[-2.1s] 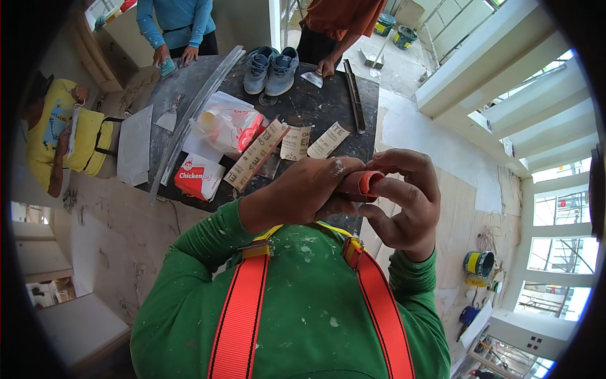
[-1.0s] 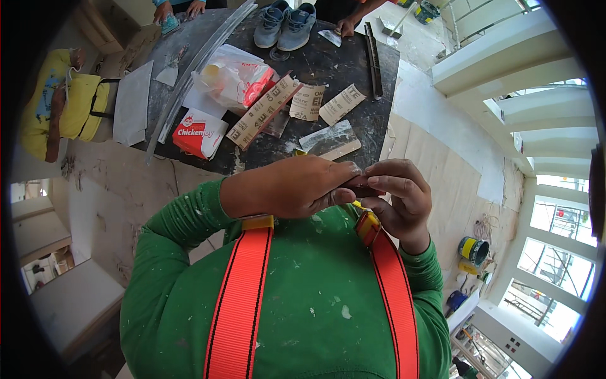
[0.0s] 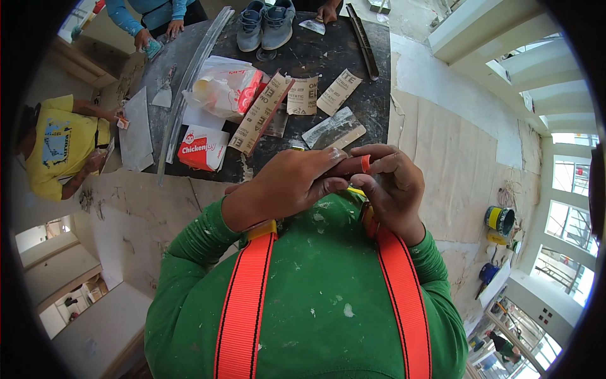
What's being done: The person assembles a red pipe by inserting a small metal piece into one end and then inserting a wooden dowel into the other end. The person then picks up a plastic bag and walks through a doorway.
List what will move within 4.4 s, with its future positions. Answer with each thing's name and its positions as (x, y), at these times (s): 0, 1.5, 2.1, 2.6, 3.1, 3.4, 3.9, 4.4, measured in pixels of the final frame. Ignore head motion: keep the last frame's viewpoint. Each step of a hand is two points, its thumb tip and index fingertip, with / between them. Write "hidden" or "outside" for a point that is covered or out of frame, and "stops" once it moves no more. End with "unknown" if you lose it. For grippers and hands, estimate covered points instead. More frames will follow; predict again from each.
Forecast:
orange pipe wrapped in red sandpaper: (339, 169) (341, 165) (337, 184) (281, 99) (287, 102) (289, 108) (295, 123) (282, 95)
left hand: (342, 186)/(343, 154) (335, 167)/(328, 134) (335, 173)/(341, 137) (259, 89)/(274, 63) (246, 73)/(268, 57) (252, 71)/(268, 63) (313, 152)/(310, 129) (203, 42)/(238, 46)
right hand: (351, 178)/(370, 166) (305, 212)/(321, 143) (334, 214)/(328, 150) (313, 153)/(325, 142) (316, 153)/(330, 149) (317, 154)/(333, 150) (319, 156)/(322, 141) (324, 155)/(328, 136)

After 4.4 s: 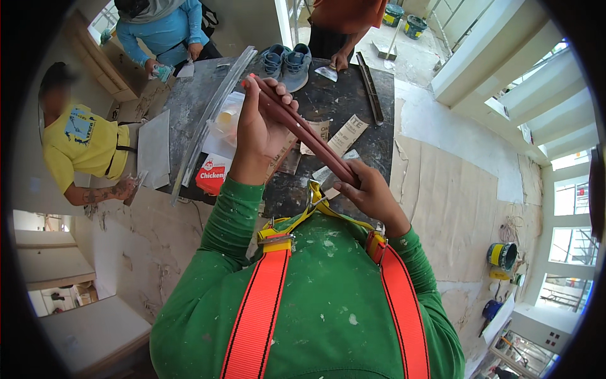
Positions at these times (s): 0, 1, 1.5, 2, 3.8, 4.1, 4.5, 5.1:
orange pipe wrapped in red sandpaper: (303, 132) (298, 150) (294, 168) (349, 221) (306, 163) (306, 163) (299, 151) (283, 143)
left hand: (244, 77)/(272, 85) (250, 107)/(272, 110) (325, 180)/(305, 183) (369, 255)/(358, 217) (295, 139)/(299, 144) (296, 138)/(306, 130) (280, 118)/(301, 114) (256, 99)/(265, 124)
right hand: (334, 186)/(338, 171) (333, 198)/(328, 188) (346, 209)/(333, 194) (345, 205)/(334, 188) (325, 191)/(324, 172) (326, 191)/(325, 171) (328, 210)/(326, 170) (330, 199)/(324, 172)

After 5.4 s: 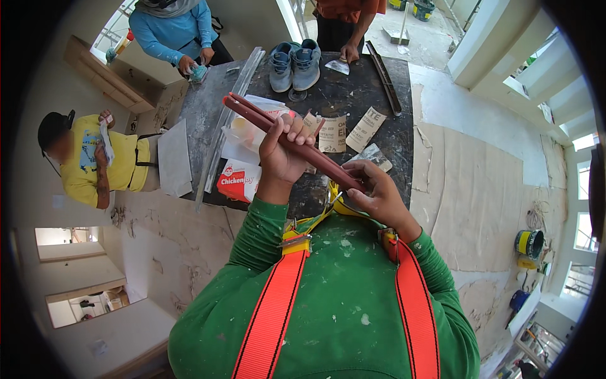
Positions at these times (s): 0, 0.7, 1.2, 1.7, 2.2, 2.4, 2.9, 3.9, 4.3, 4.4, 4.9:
orange pipe wrapped in red sandpaper: (299, 146) (319, 198) (333, 193) (349, 206) (353, 204) stops
wide metal scraper with wooden grip: (370, 159) (370, 159) (370, 159) (370, 159) (370, 159) (370, 159) (367, 162) (382, 125) (384, 134) stops
long curled sandpaper sheet: (292, 150) (292, 150) (305, 138) stops
left hand: (277, 117)/(286, 130) (316, 190)/(322, 191) (315, 184)/(313, 185) (326, 146)/(324, 141) (322, 154)/(320, 153) (323, 164)/(320, 157) (358, 165)/(358, 153) (351, 172)/(359, 165) (373, 157)/(379, 140) (377, 160)/(384, 141) (376, 163)/(382, 143)
right hand: (348, 192)/(344, 166) (352, 222)/(353, 213) (369, 212)/(369, 199) (385, 213)/(385, 196) (387, 204)/(392, 190) (383, 191)/(384, 179) (376, 186)/(372, 180) (369, 156)/(375, 149) (390, 151)/(388, 139) stops

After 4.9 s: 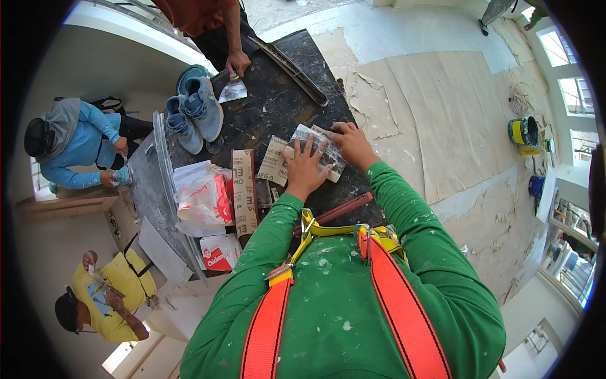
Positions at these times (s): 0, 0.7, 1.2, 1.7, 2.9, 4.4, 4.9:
thin sandpaper strip: hidden hidden (338, 154) (358, 175) (358, 178) stops
left hand: (329, 167)/(325, 142) (332, 167)/(315, 137) (332, 168)/(316, 138) (311, 168)/(317, 160) (310, 169)/(315, 162) (319, 177)/(326, 151) (323, 169)/(327, 147)
right hand: (339, 144)/(328, 133) (318, 128)/(315, 124) (341, 149)/(339, 144) (362, 161)/(363, 158) (361, 161)/(361, 158) (321, 130)/(322, 126) (321, 123)/(319, 119)

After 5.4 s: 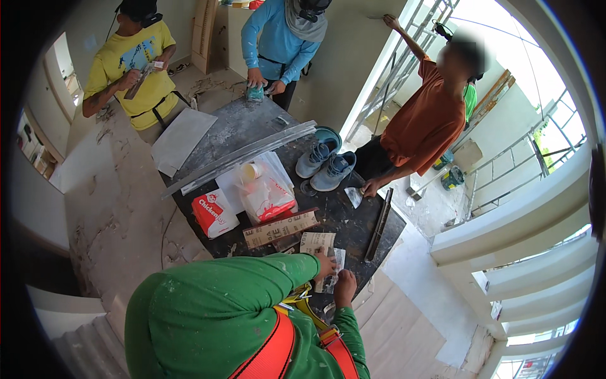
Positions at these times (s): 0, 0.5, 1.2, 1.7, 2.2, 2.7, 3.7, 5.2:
thin sandpaper strip: hidden (349, 302) (311, 287) (292, 295) (288, 285) (288, 279) (289, 285) (286, 288)
left hand: (317, 279)/(333, 276) (332, 301)/(339, 289) (306, 289)/(310, 286) (289, 296)/(289, 295) (290, 284)/(288, 285) (284, 275)/(289, 276) (285, 284)/(288, 283) (278, 290)/(280, 284)
right hand: (341, 275)/(340, 276) (356, 301)/(358, 302) (310, 291)/(317, 289) (295, 297)/(299, 297) (286, 295)/(288, 288) (284, 285)/(291, 281) (292, 288)/(293, 287) (292, 291)/(291, 292)

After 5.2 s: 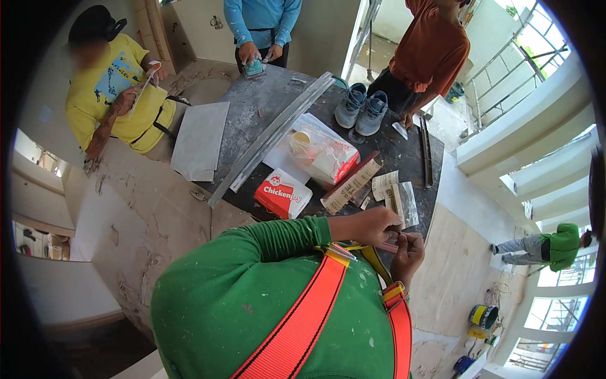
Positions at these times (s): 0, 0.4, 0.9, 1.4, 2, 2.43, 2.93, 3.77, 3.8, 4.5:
left hand: (394, 238)/(394, 232) (395, 243)/(387, 242) (401, 234)/(394, 243) (399, 233)/(392, 241) (399, 233)/(390, 244) (399, 236)/(396, 241) (397, 235)/(402, 241) (393, 233)/(393, 242) stops
right hand: (401, 234)/(400, 236) (398, 239)/(395, 240) (400, 245)/(402, 240) (399, 245)/(398, 238) (399, 245)/(397, 238) (404, 239)/(405, 237) (397, 238)/(399, 240) (388, 237)/(390, 238) stops

